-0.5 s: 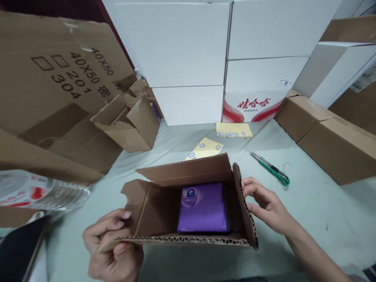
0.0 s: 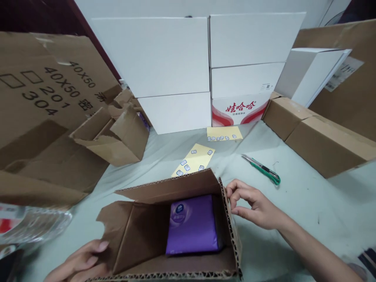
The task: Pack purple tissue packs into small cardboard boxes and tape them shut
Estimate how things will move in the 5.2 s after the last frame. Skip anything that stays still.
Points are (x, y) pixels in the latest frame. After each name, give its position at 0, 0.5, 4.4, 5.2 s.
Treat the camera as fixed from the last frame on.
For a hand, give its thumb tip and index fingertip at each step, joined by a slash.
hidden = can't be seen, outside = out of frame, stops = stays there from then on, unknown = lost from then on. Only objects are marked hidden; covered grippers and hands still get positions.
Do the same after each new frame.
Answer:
small brown cardboard box: (170, 231) (181, 228) (238, 210) (229, 222)
right hand: (230, 211)/(233, 213) (233, 209)/(232, 211) (263, 189)/(254, 165) (267, 232)/(246, 203)

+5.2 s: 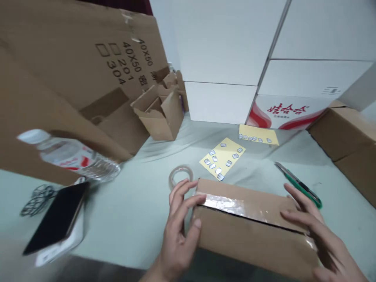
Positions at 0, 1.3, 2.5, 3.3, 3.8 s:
small brown cardboard box: (253, 226) (257, 210) (255, 223) stops
roll of clear tape: (181, 177) (236, 177) (240, 185) (225, 191) (244, 191)
left hand: (189, 209)/(194, 190) (235, 203)/(254, 198) (234, 196)/(228, 184) (215, 182)/(217, 168) (247, 183)/(245, 167)
right hand: (309, 256)/(281, 215) (291, 212)/(295, 185) (277, 224)/(291, 213) (295, 215)/(284, 228) (282, 211)/(270, 217)

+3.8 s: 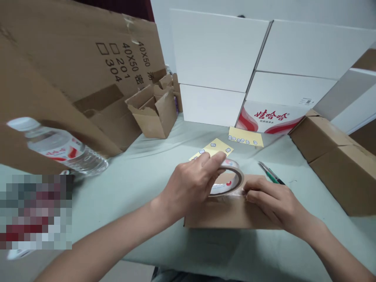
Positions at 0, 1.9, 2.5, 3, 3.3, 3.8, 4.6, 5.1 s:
small brown cardboard box: (232, 205) (232, 205) (232, 205) (232, 205) (232, 205) (229, 198) (235, 210) (227, 204)
roll of clear tape: (223, 178) (217, 180) (179, 158) (162, 185) stops
green utility knife: (272, 175) (283, 228) (288, 205) (272, 187) (268, 182) stops
left hand: (223, 167)/(225, 158) (205, 184)/(206, 182) (167, 164)/(175, 162) (163, 169)/(160, 164) (151, 178)/(157, 158) (102, 212)/(103, 204) (201, 159)/(198, 154) (200, 150)/(198, 149)
right hand: (254, 196)/(245, 201) (296, 256)/(286, 220) (278, 232)/(277, 205) (280, 191)/(276, 176) (272, 209)/(266, 179) (247, 217)/(244, 176) (262, 232)/(256, 190) (250, 232)/(252, 186)

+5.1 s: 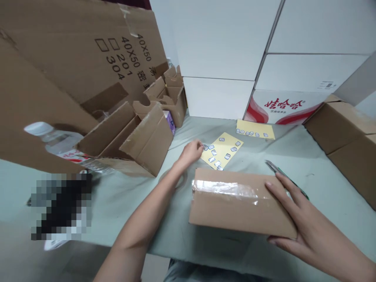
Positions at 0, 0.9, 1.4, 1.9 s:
small brown cardboard box: (241, 202) (254, 210) (237, 208) (232, 208)
small blue-edged sticker: (206, 147) (329, 198) (296, 225) (268, 219)
left hand: (208, 146)/(206, 145) (290, 241)/(295, 168) (227, 230)/(266, 186) (219, 232)/(260, 183)
right hand: (268, 231)/(268, 183) (333, 196)/(335, 201) (309, 221)/(292, 223) (269, 223)/(268, 213)

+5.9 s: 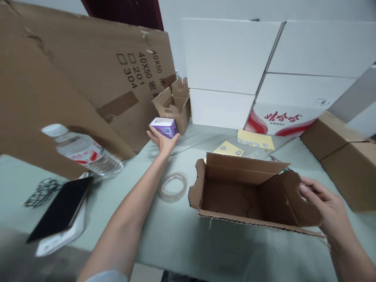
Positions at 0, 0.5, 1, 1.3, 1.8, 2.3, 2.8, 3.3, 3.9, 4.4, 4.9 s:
purple tissue pack: (164, 128) (167, 117) (278, 176) (241, 195) (241, 195) hidden hidden hidden hidden hidden hidden
left hand: (177, 128)/(158, 123) (170, 117)/(160, 97) (188, 199)/(196, 131) (189, 228)/(182, 184) (218, 233)/(220, 213) (209, 189)/(211, 173) (210, 190)/(216, 178) (208, 195)/(222, 183) (237, 187)/(241, 186) (239, 185)/(241, 190) (238, 187)/(241, 192)
right hand: (298, 184)/(293, 180) (368, 212)/outside (277, 204)/(300, 138) (297, 191)/(291, 152) (274, 185)/(274, 161) (288, 190)/(273, 182) (269, 194)/(258, 183) (245, 180)/(247, 190) (251, 181)/(246, 189) (256, 184)/(256, 192) (299, 166)/(301, 172)

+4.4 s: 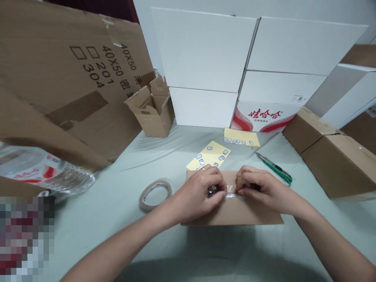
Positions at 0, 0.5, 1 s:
right hand: (239, 187)/(239, 196) (280, 166)/(282, 171) (281, 189)/(275, 187)

